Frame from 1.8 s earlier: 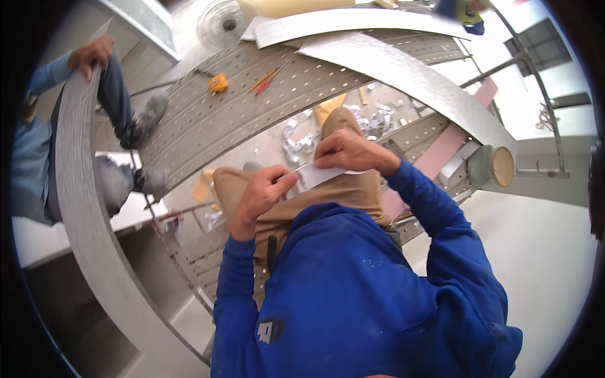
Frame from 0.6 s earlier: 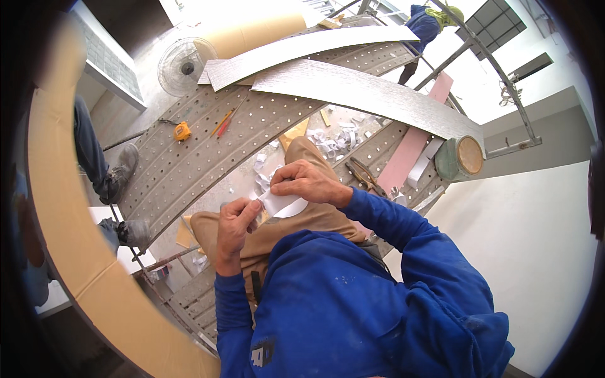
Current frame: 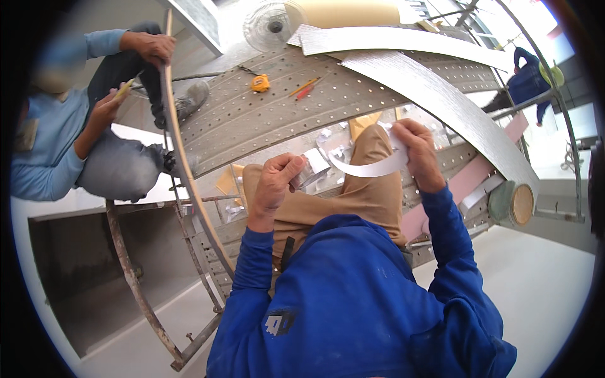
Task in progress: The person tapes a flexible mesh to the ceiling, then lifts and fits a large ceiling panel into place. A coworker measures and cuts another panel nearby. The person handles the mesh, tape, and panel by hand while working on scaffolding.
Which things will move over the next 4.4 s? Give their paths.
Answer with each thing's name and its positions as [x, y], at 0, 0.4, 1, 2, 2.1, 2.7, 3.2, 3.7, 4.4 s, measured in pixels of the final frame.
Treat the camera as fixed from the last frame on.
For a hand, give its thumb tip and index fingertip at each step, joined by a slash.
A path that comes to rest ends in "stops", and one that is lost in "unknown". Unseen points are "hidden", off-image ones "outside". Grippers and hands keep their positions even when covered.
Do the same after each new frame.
foil-faced foam insulation panel with tan backing: [187, 180] [187, 180] [187, 180] [187, 180] [187, 180] [196, 197] [204, 200] stops
roll of silver foil tape: [311, 167] [314, 162] [320, 160] [336, 163] stops
white strip of tape backing paper: [369, 169] [428, 107] hidden hidden hidden hidden hidden hidden hidden
left hand: [299, 158]/[304, 170] [306, 158]/[312, 154] [303, 160]/[314, 162] [278, 221]/[262, 213] [277, 222]/[261, 215] [225, 219]/[187, 215] [230, 223]/[204, 212] stops
right hand: [397, 126]/[392, 130] [438, 118]/[441, 110] [329, 158]/[320, 135] [339, 150]/[330, 146] stops

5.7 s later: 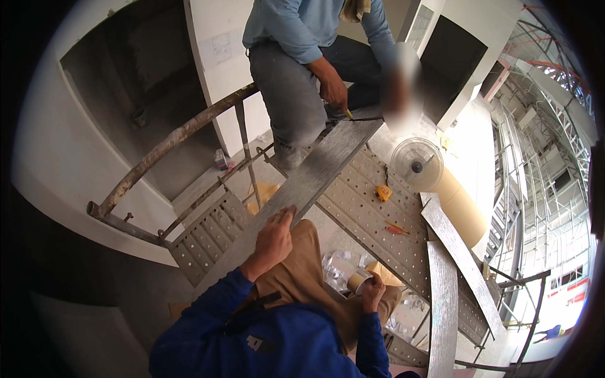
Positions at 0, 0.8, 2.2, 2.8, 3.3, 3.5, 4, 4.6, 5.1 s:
foil-faced foam insulation panel with tan backing: [293, 196] [293, 195] [296, 217] [303, 232] [324, 223] [335, 212] [347, 194] [335, 188] [351, 196]
roll of silver foil tape: [360, 283] [361, 282] [401, 255] hidden hidden hidden hidden hidden hidden
left hand: [287, 230]/[292, 205] [288, 230]/[294, 205] [266, 240]/[270, 222] [273, 239]/[282, 211] [254, 233]/[257, 206] [234, 234]/[233, 214] [192, 205]/[181, 189] [169, 220]/[167, 211] [117, 150]/[96, 136]
right hand: [371, 279]/[369, 272] [371, 279]/[370, 272] [402, 252]/[407, 256] [394, 227]/[390, 218] [416, 213]/[414, 197] [433, 209]/[430, 195] [454, 206]/[444, 194] [463, 202]/[447, 182] [459, 208]/[453, 188]

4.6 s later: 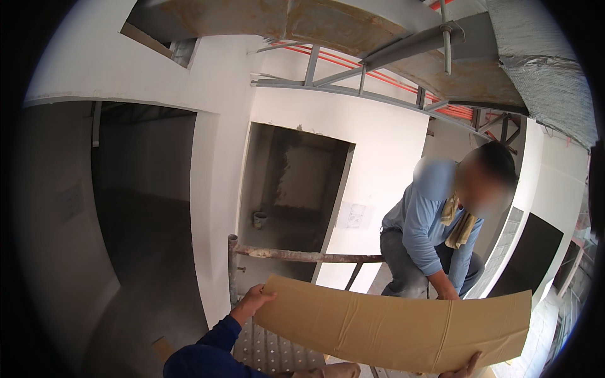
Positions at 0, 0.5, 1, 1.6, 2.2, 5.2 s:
foil-faced foam insulation panel with tan backing: [397, 333] [405, 342] [418, 347] [430, 349] [435, 358] [380, 345]
left hand: [276, 293]/[275, 289] [293, 233]/[283, 213] [366, 132]/[353, 105] [462, 116]/[460, 97] [465, 83]/[463, 75] unknown
right hand: [480, 352]/[475, 345] [476, 356]/[477, 348] [480, 363]/[484, 355] [482, 367]/[486, 361] [484, 370]/[489, 365] [462, 348]/[467, 341]

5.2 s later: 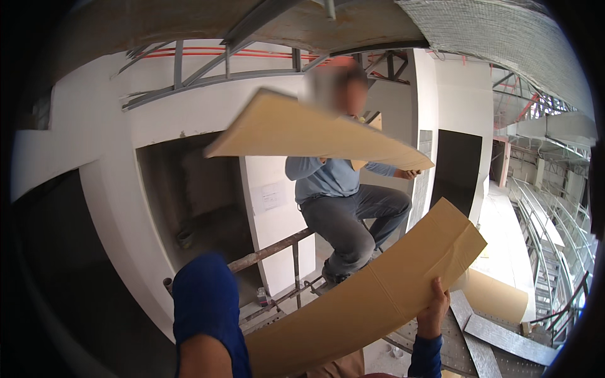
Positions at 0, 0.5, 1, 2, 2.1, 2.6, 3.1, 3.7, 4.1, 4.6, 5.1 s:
foil-faced foam insulation panel with tan backing: [359, 312] [362, 308] [362, 299] [227, 130] [226, 96] [219, 61] [198, 51] [196, 36] [223, 27] [192, 31] [186, 31]
right hand: [439, 278]/[439, 269] [438, 280]/[437, 274] [444, 278]/[443, 274] [429, 164]/[424, 162] [425, 144]/[420, 147] [407, 94]/[400, 102] [387, 65]/[383, 80] [382, 41]/[380, 58] [389, 35]/[383, 55] stops

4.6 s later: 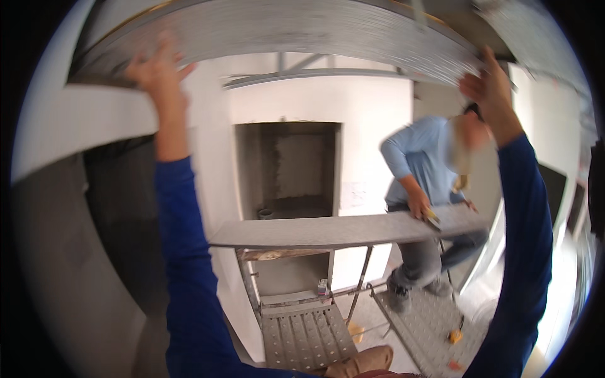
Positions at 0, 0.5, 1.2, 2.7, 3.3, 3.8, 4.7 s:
foil-faced foam insulation panel with tan backing: [298, 26] [292, 26] [291, 18] [311, 53] [327, 88] [447, 164] [542, 69]
left hand: [171, 35]/[141, 56] [170, 38]/[143, 56] [162, 47]/[181, 40] [183, 68]/[195, 57] [215, 92]/[224, 77] [381, 152]/[388, 136] [454, 87]/[438, 90]
right hand: [483, 45]/[477, 68] [480, 42]/[478, 65] [484, 47]/[480, 58] [479, 87]/[474, 103] [495, 133]/[485, 140] [578, 257]/[575, 254] unknown

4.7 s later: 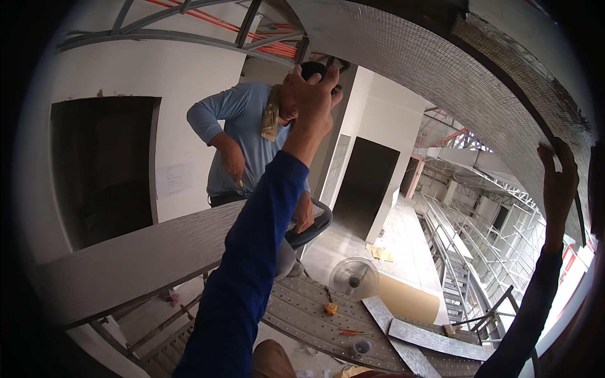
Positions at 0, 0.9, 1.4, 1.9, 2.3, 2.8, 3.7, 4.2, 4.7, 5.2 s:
foil-faced foam insulation panel with tan backing: [463, 85] [449, 57] [452, 59] [455, 60] [456, 55] [451, 55] [443, 55] [439, 66] [343, 85] outside
left hand: [333, 67]/[302, 67] [309, 30]/[308, 27] [305, 31]/[305, 27] [307, 33]/[307, 31] [306, 33]/[303, 31] [306, 34]/[304, 33] [297, 13]/[282, 7] [296, 25]/[277, 15] [162, 2]/outside unknown
right hand: [547, 150]/[554, 139] [564, 127]/[576, 111] [568, 134]/[576, 114] [555, 118]/[559, 106] [553, 116]/[559, 104] [553, 115]/[557, 103] [549, 115]/[554, 103] [548, 134]/[554, 122] [456, 177]/[464, 166] [361, 87]/[368, 80]

